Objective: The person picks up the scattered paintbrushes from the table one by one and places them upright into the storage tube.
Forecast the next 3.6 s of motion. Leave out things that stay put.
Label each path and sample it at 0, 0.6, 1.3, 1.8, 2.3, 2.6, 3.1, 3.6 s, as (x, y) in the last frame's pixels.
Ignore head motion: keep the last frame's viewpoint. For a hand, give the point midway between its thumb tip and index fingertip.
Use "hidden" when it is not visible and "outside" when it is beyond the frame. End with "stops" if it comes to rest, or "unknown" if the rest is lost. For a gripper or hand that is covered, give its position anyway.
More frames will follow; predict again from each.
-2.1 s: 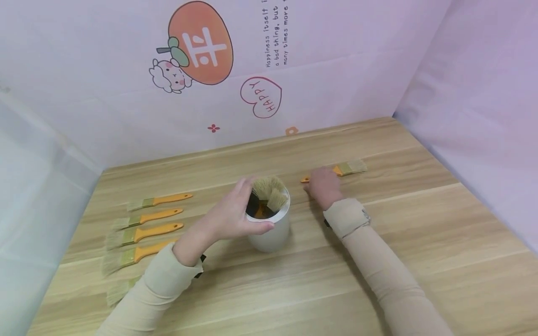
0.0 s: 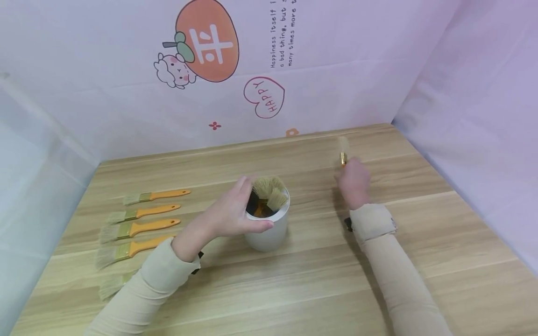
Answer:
orange-handled paintbrush: (344, 164) (329, 139) (276, 168) (262, 176) (259, 209) stops
right hand: (349, 171) (335, 146) (282, 173) (268, 181) (281, 174) (286, 177) (289, 184) (269, 201)

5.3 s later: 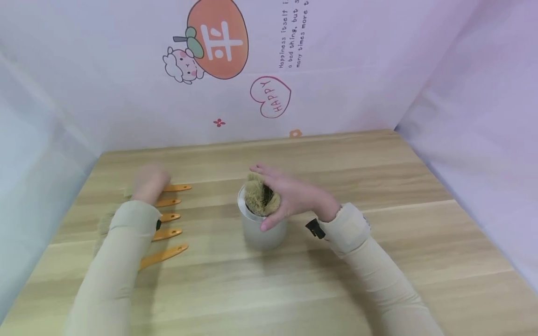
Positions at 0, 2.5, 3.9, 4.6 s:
narrow orange-handled paintbrush: (165, 189) hidden (201, 146) (225, 132)

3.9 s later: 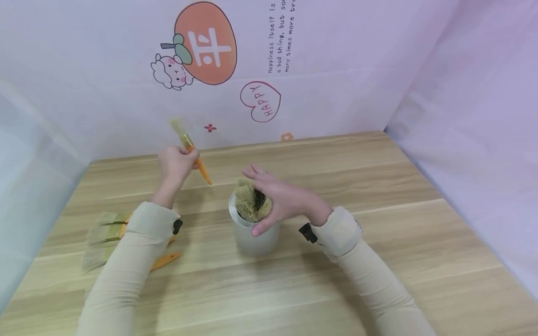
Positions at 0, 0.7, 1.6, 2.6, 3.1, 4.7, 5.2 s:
narrow orange-handled paintbrush: (192, 151) (215, 137) (223, 130) (259, 162) (253, 199) hidden hidden
left hand: (201, 156) (224, 142) (235, 134) (268, 168) (259, 167) unknown
right hand: (253, 204) (251, 203) (254, 203) (259, 193) (256, 200) stops

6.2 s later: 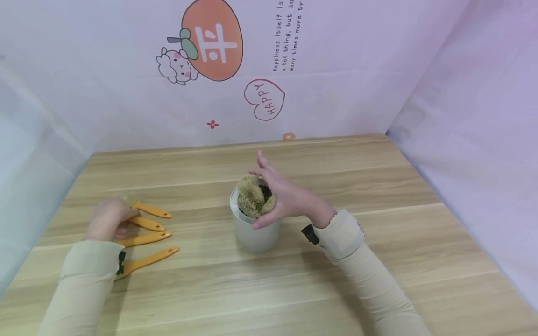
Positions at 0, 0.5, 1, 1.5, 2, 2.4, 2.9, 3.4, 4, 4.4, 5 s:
wide orange-handled paintbrush: (132, 218) (132, 218) (130, 212) (130, 191) (132, 175) (141, 168) (173, 152) (189, 149) (199, 142) (219, 142) (260, 161)
left hand: (136, 219) (139, 220) (137, 214) (139, 199) (142, 187) (149, 179) (181, 157) (198, 156) (210, 150) (233, 152) (270, 170)

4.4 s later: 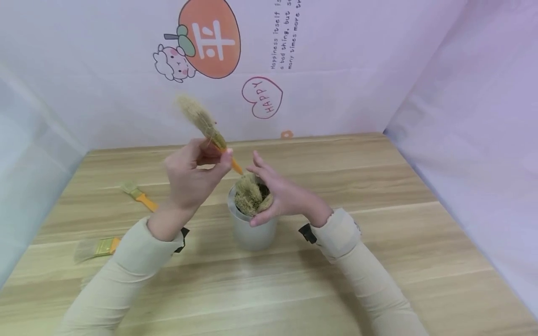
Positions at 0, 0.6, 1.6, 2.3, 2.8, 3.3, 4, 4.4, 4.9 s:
wide orange-handled paintbrush: (216, 141) (257, 159) (261, 187) hidden hidden hidden hidden hidden hidden
orange-handled paintbrush: (143, 199) (143, 199) (143, 199) (143, 199) (145, 202) (147, 204) (145, 203) (143, 200) (130, 189)
left hand: (230, 150) (267, 169) (262, 161) unknown

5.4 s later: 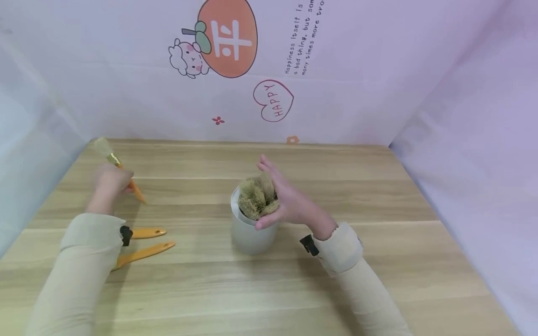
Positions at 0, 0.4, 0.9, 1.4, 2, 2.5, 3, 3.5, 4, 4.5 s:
orange-handled paintbrush: (121, 170) (124, 164) (125, 156) (144, 153) (167, 145) (185, 142) (203, 140) (217, 142) (236, 137) (252, 147)
left hand: (134, 178) (137, 171) (146, 163) (157, 157) (178, 149) (196, 151) (211, 151) (228, 152) (251, 152) (264, 160)

